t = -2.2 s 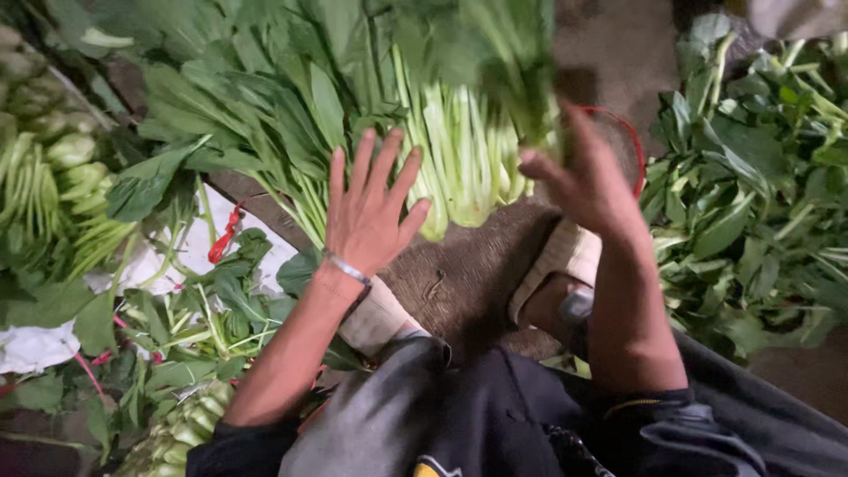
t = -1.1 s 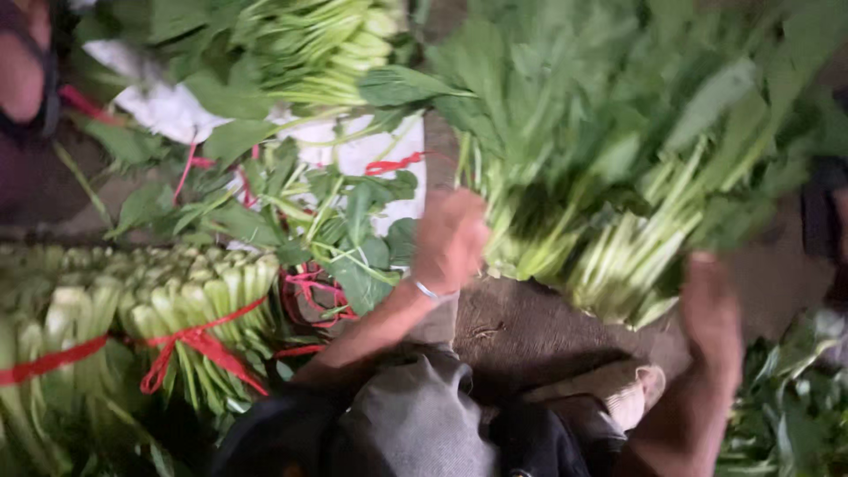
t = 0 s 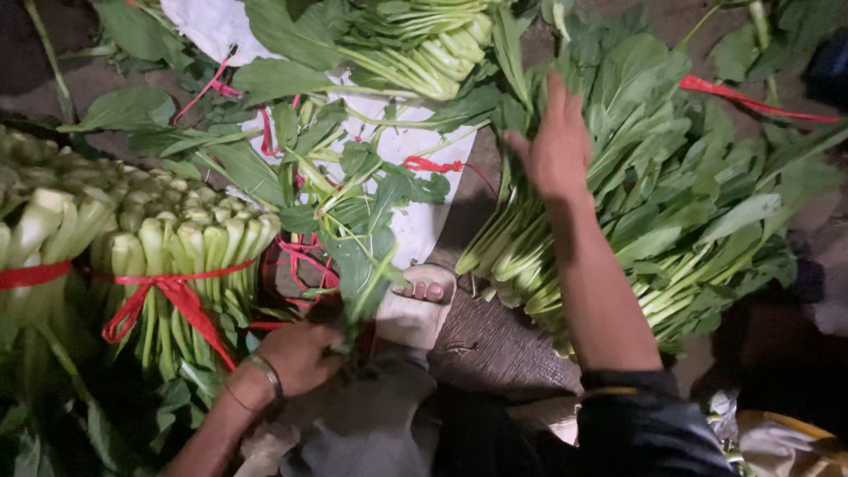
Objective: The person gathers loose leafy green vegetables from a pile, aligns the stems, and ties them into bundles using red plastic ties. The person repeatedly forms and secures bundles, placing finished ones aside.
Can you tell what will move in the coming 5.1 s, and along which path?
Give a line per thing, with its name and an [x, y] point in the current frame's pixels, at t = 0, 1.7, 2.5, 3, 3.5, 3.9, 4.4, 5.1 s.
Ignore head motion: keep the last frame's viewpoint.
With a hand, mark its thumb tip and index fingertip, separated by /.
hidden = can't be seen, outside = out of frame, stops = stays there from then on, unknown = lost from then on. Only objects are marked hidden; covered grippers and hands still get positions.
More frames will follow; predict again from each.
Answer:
bunch of leafy greens: hidden hidden [302, 96] [244, 133] [374, 70] [360, 93] [329, 154] [289, 174]
loose green leaf: [364, 291] [311, 284] hidden hidden hidden hidden hidden hidden
left hand: [337, 365]/[335, 354] [304, 277]/[275, 244] [352, 149]/[371, 140] [301, 155]/[309, 151] [400, 77]/[434, 85] [388, 134]/[398, 121] [351, 212]/[379, 226] [306, 228]/[335, 194]
right hand: [518, 132]/[552, 84] [351, 332]/[348, 309] [408, 189]/[399, 155] [480, 50]/outside [462, 66]/[467, 52] [409, 109]/[404, 109] [385, 204]/[380, 151] [419, 168]/[410, 144]

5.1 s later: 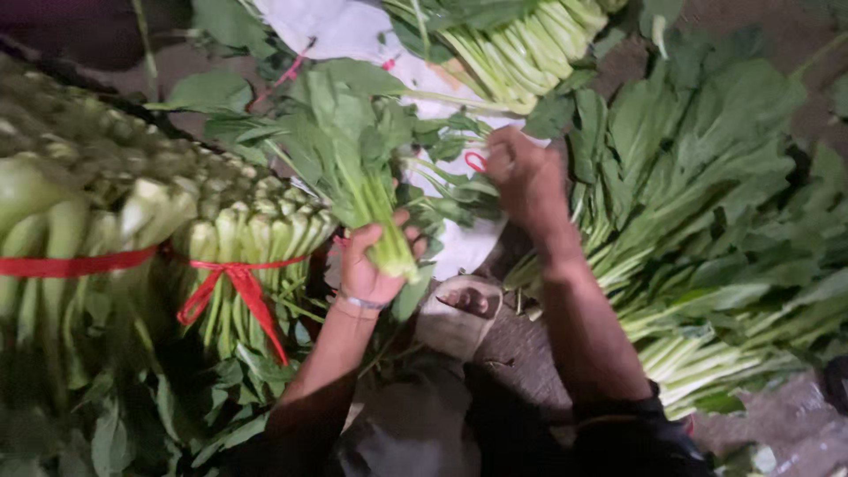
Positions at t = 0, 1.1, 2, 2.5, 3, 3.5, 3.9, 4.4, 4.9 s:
bunch of leafy greens: [355, 172] [544, 176] [628, 263] [648, 261] [667, 228] stops
bunch of pale-stemmed greens: hidden hidden hidden hidden hidden [505, 25] [489, 21] [468, 26] outside
left hand: [367, 229]/[397, 196] [477, 258]/[492, 253] [576, 295]/[572, 268] [572, 304]/[582, 246] [585, 274]/[588, 228] [500, 82]/[496, 87] [471, 77]/[469, 76] [431, 92]/[453, 84] [430, 163]/[427, 168]
right hand: [485, 179]/[479, 153] [500, 321]/[524, 275] [632, 333]/[697, 344] [684, 266]/[767, 270] [791, 257]/outside [522, 54]/[576, 20] [496, 69]/[562, 38] [485, 59]/[490, 91] [696, 26]/[695, 26]

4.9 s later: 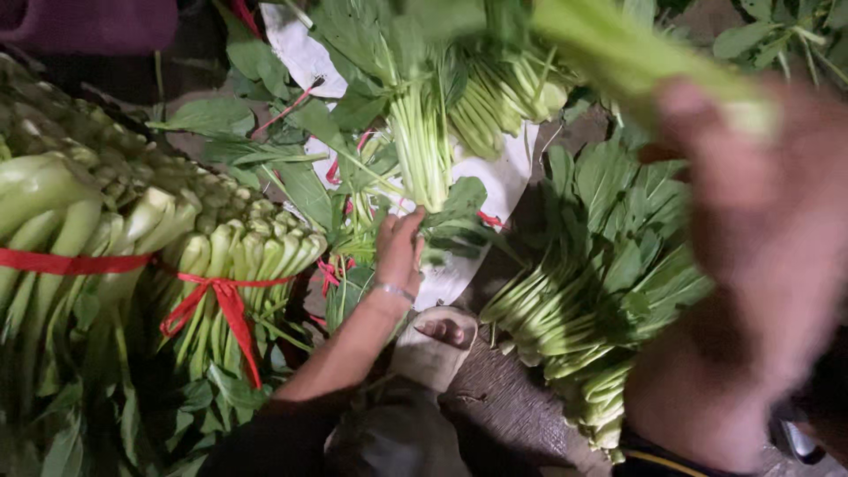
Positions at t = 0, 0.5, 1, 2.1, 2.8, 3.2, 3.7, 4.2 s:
bunch of pale-stemmed greens: [610, 46] [334, 196] [311, 196] [336, 176] [357, 188] [348, 188] [301, 181] [317, 169]
left hand: [420, 203]/[415, 208] [346, 244]/[359, 219] [286, 256]/[345, 232] [299, 260]/[366, 236] [356, 242]/[396, 223] [363, 247]/[396, 233] [320, 237]/[355, 201] [327, 234]/[378, 218]
right hand: [659, 112]/[657, 111] [416, 236]/[443, 214] [503, 159]/[491, 137] [473, 144]/[474, 138] [370, 282]/[386, 243] [376, 294]/[377, 251] [463, 140]/[497, 106] [360, 264]/[382, 201]

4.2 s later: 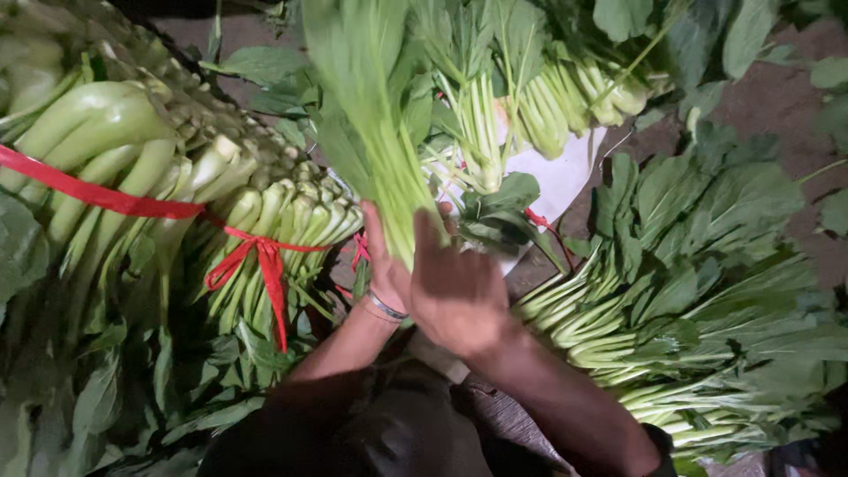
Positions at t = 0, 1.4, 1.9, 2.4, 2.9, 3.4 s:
bunch of pale-stemmed greens: [378, 139] [343, 153] [387, 154] [411, 167] [660, 293] [669, 372]
left hand: [372, 208]/[425, 199] [355, 205]/[395, 176] [414, 202]/[446, 185] [414, 252]/[446, 242] [545, 392]/[564, 328] [625, 417]/[637, 347]

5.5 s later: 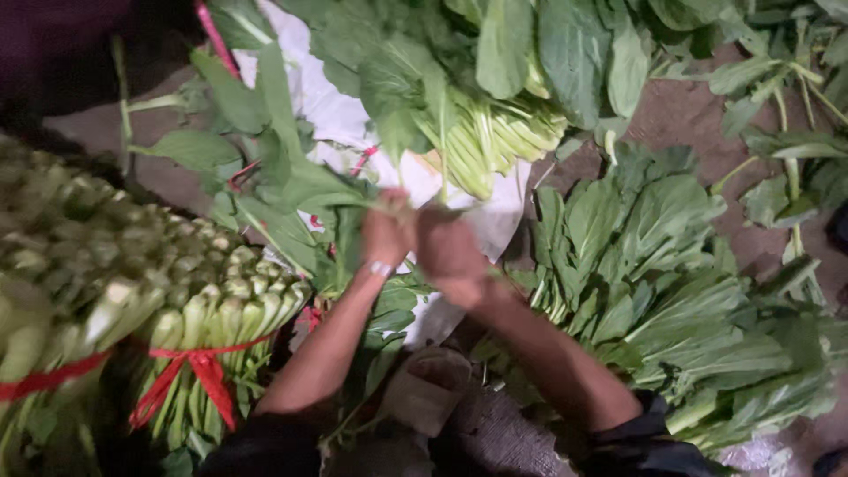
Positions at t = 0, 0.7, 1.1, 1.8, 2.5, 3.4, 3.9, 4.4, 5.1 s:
bunch of long-stemmed greens: [457, 126] [457, 126] [440, 104] [426, 259] [401, 228] [330, 197] [381, 202] [420, 211] [560, 296]
left hand: [407, 208]/[408, 191] [443, 166]/[448, 141] [381, 189]/[375, 183] [445, 291]/[458, 210] [408, 268]/[427, 254] [361, 248]/[367, 223] [408, 256]/[419, 245] [455, 268]/[460, 243] [530, 334]/[540, 280]
right hand: [425, 224]/[438, 225] [454, 188]/[503, 120] [454, 170]/[503, 95] [469, 383]/[536, 270] [494, 304]/[484, 254] [457, 355]/[473, 334] [578, 346]/[583, 310] [452, 314]/[469, 275] [497, 393]/[565, 309]

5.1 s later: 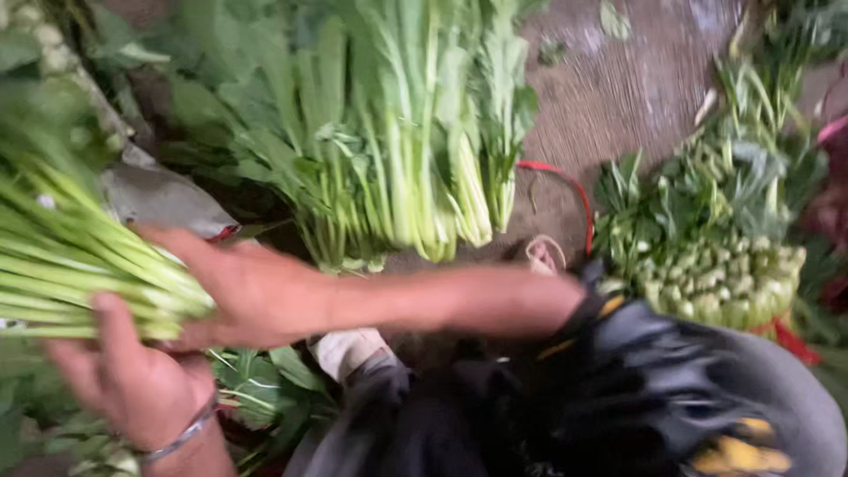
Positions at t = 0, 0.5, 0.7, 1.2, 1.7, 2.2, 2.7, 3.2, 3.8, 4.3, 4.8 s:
bunch of long-stemmed greens: [73, 252] [547, 52] [500, 100] [506, 118] [444, 132] [420, 125] [419, 121] [440, 104] [458, 79] hidden hidden
single leaf with pale stalk: hidden [163, 41] [262, 142] [399, 344] [410, 336] [410, 336] [410, 336] [410, 336] hidden hidden hidden
left hand: [110, 295]/[65, 258] [343, 163]/[328, 82] [298, 209]/[321, 194] [382, 372]/[375, 342] [496, 213]/[517, 147] [464, 198]/[494, 146] [459, 199]/[479, 152] [495, 184]/[503, 147] [156, 156]/[113, 113] outside outside
right hand: [200, 335]/[165, 227] [568, 157]/[578, 36] [530, 175]/[533, 118] [512, 230]/[523, 166] [478, 210]/[488, 199] [463, 188]/[457, 147] [493, 175]/[485, 144] [524, 163]/[505, 140] [531, 97]/[536, 62] [21, 83]/outside outside

